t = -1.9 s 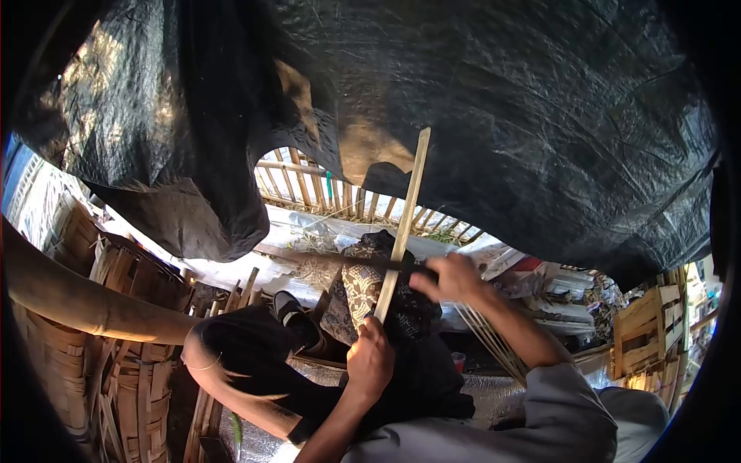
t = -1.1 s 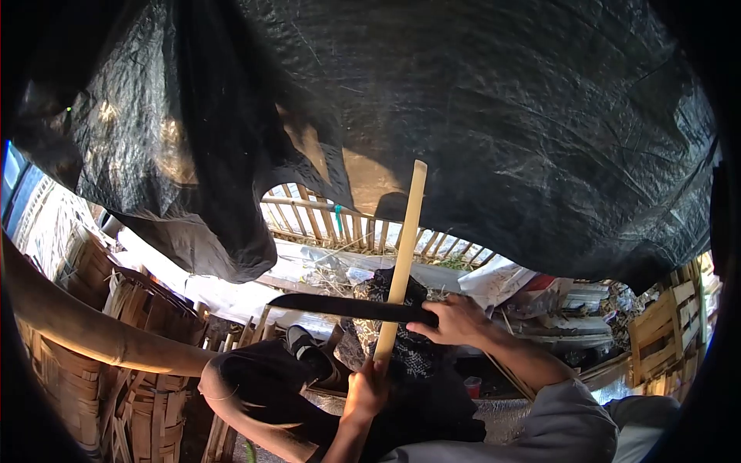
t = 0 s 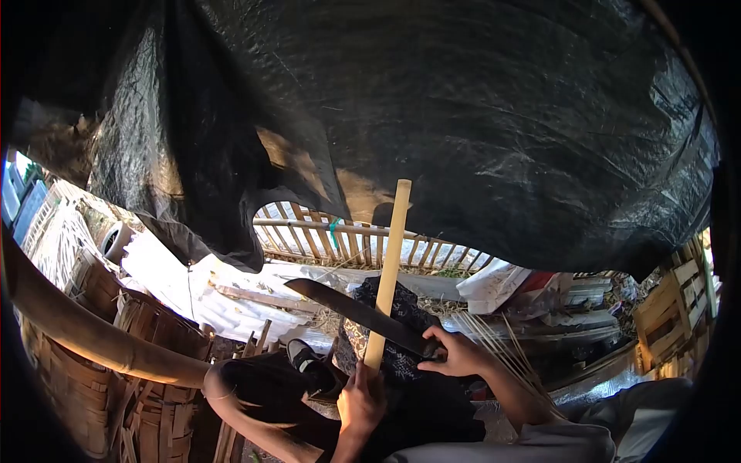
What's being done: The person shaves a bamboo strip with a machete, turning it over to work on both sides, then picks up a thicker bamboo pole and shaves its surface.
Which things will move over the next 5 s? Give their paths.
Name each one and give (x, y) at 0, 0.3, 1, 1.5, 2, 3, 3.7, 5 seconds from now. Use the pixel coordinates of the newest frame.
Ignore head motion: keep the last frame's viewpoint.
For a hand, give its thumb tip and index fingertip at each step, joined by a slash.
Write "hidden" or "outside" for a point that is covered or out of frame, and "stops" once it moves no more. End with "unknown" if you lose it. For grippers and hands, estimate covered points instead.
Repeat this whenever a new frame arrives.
flat bamboo strip: (388, 281) (393, 286) (397, 274) (395, 275) (385, 270) (392, 271) (388, 279) (385, 256)
machete: (368, 317) (379, 318) (358, 324) (351, 306) (345, 296) (383, 225) (391, 195) (450, 311)
left hand: (382, 378)/(363, 363) (381, 378)/(365, 361) (382, 369)/(377, 368) (386, 370)/(379, 358) (379, 353)/(377, 354) (374, 375)/(372, 363) (370, 381)/(366, 383) (376, 339)/(376, 347)
right hand: (419, 366)/(425, 338) (431, 371)/(437, 345) (429, 343)/(445, 320) (418, 332)/(433, 310) (410, 310)/(430, 291) (433, 252)/(456, 252) (440, 225)/(461, 236) (467, 342)/(463, 365)

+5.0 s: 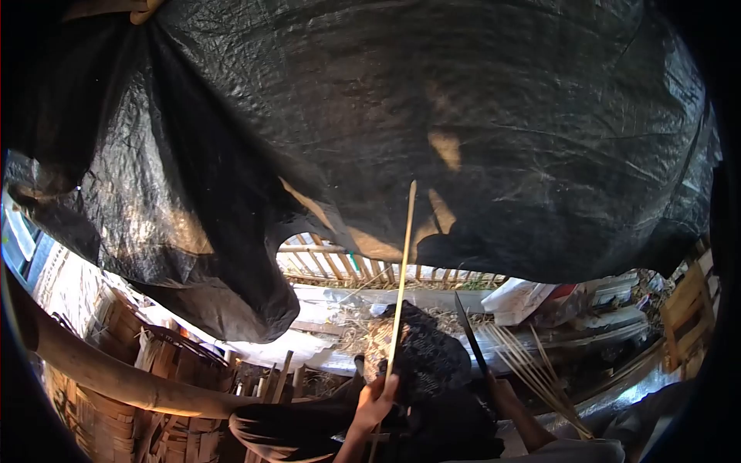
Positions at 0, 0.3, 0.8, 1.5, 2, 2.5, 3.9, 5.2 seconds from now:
flat bamboo strip: (401, 295) (397, 322) (403, 305) (378, 298) (363, 265) (361, 274) (412, 331) (413, 316)
machete: (471, 339) (473, 342) (470, 339) (457, 340) (453, 337) (454, 338) (462, 209) (377, 343)
left hand: (394, 379)/(396, 384) (374, 448)/(378, 438) (395, 399)/(383, 387) (372, 385)/(372, 384) (362, 316)/(365, 319) (355, 342)/(357, 351) (404, 419)/(405, 426) (392, 435)/(402, 446)
right hand: (489, 370)/(486, 391) (491, 374)/(487, 397) (490, 366)/(484, 390) (482, 369)/(482, 392) (475, 363)/(473, 387) (475, 357)/(468, 378) (477, 223)/(474, 244) (429, 376)/(443, 359)

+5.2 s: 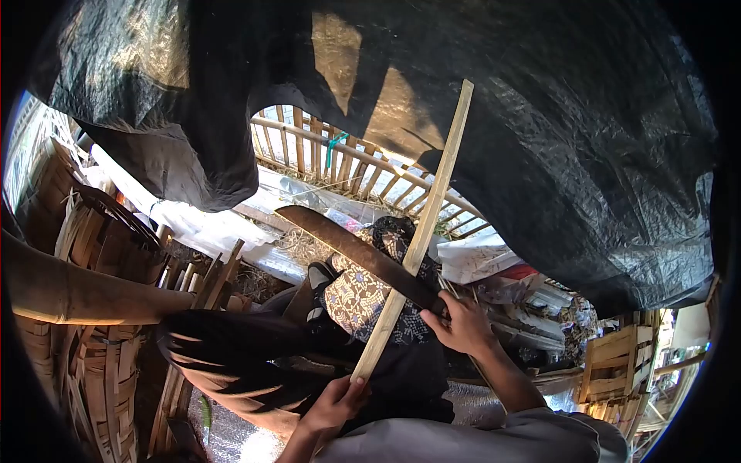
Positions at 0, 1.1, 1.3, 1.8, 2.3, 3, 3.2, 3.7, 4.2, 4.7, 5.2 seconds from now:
flat bamboo strip: (421, 237) (432, 217) (435, 208) (434, 203) (435, 196) (430, 198) (429, 206) (438, 191) (430, 193) (428, 196) (421, 197)
machete: (368, 257) (363, 303) (373, 285) (369, 313) (361, 303) (362, 286) (376, 264) (366, 266) (364, 265) (356, 278) (351, 269)
left hand: (364, 379)/(371, 393) (384, 325)/(385, 328) (383, 321)/(374, 333) (380, 330)/(371, 342) (377, 320)/(367, 336) (370, 320)/(360, 337) (359, 333)/(348, 346) (389, 291)/(378, 291) (389, 289)/(370, 301) (375, 304)/(370, 295) (378, 288)/(370, 298)
right hand: (423, 314)/(439, 298) (423, 334)/(450, 321) (440, 302)/(467, 298) (429, 325)/(448, 302) (423, 335)/(437, 304) (440, 321)/(446, 297) (441, 311)/(455, 290) (431, 307)/(444, 283) (424, 303)/(441, 279) (421, 310)/(431, 285) (415, 304)/(429, 282)

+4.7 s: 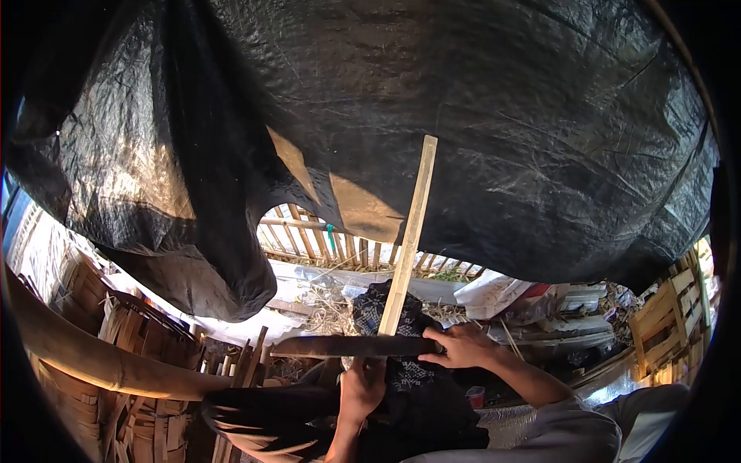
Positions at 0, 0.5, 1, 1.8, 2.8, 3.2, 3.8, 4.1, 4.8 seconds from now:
flat bamboo strip: (404, 266) (401, 268) (390, 277) (384, 283) (385, 279) (386, 276) (392, 281) (390, 289) (391, 300)
machete: (361, 346) (355, 340) (362, 298) (356, 333) (346, 355) (349, 333) (358, 328) (358, 300) (343, 345)
left hand: (381, 362)/(377, 357) (382, 350)/(379, 359) (380, 356)/(377, 369) (362, 371)/(364, 395) (378, 354)/(375, 349) (379, 347)/(377, 351) (376, 365)/(376, 379) (373, 375)/(373, 391) (381, 362)/(387, 367)
right hand: (421, 359)/(427, 337) (413, 356)/(424, 335) (413, 322)/(423, 315) (415, 346)/(425, 327) (405, 356)/(421, 334) (406, 341)/(426, 323) (416, 336)/(432, 314) (413, 320)/(421, 305) (403, 355)/(421, 335)

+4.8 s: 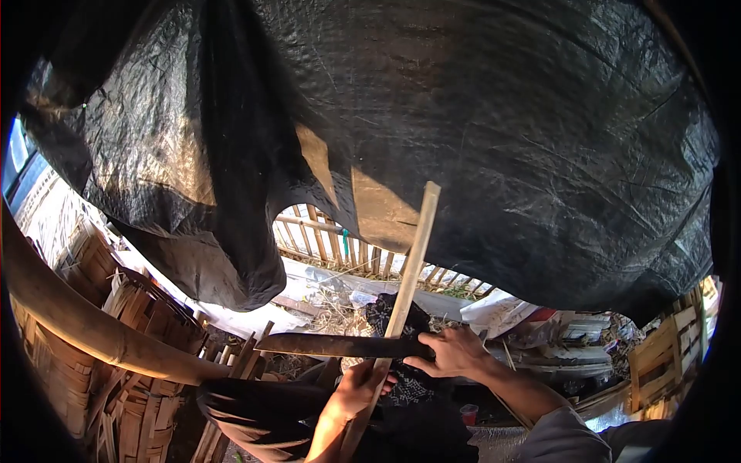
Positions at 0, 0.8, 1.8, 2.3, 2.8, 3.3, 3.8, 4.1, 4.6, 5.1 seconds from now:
flat bamboo strip: (402, 307) (408, 301) (400, 309) (416, 319) (415, 308) (405, 311) (413, 304) (417, 293) (416, 288) (426, 286)
machete: (350, 346) (363, 324) (356, 343) (395, 271) (369, 318) (365, 334) (374, 333) (390, 280) (413, 219) (396, 259)
left hand: (385, 367)/(390, 372) (389, 381)/(384, 379) (390, 357)/(384, 351) (401, 379)/(397, 381) (408, 362)/(387, 357) (394, 359)/(393, 377) (406, 363)/(395, 369) (417, 346)/(402, 348) (410, 339)/(404, 351) (425, 338)/(408, 341)
right hand: (408, 362)/(427, 344) (418, 346)/(436, 332) (411, 364)/(431, 348) (437, 302)/(454, 302) (424, 341)/(439, 319) (426, 344)/(445, 328) (435, 347)/(453, 328) (443, 302)/(457, 292) (458, 254)/(471, 257) (450, 280)/(462, 269)

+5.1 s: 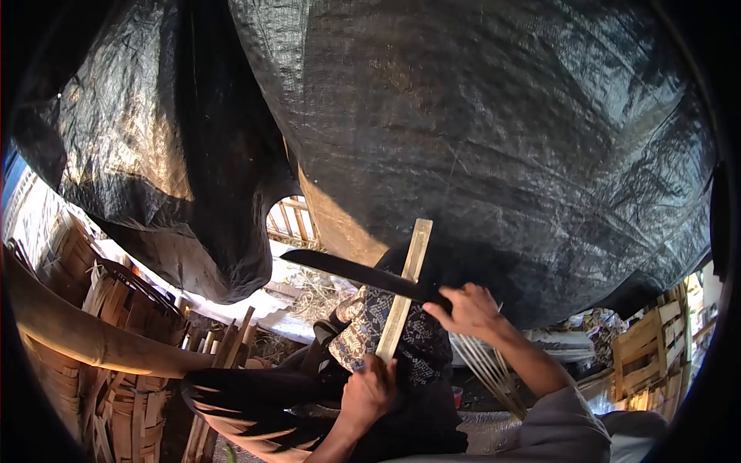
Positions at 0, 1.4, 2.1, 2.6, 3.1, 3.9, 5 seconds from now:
flat bamboo strip: (399, 309) (390, 326) (394, 331) (394, 328) (399, 315) (378, 338) (375, 326)
machete: (370, 275) (368, 276) (351, 357) (424, 319) (462, 288) (336, 354) (333, 360)
left hand: (391, 365)/(374, 365) (375, 384)/(357, 383) (373, 390)/(354, 388) (370, 393)/(352, 388) (376, 378)/(370, 378) (351, 387)/(354, 396) (351, 374)/(358, 394)
right hand: (425, 309)/(442, 292) (414, 311)/(436, 301) (406, 364)/(429, 340) (434, 336)/(442, 344) (474, 343)/(459, 367) (389, 372)/(408, 355) (388, 365)/(408, 345)

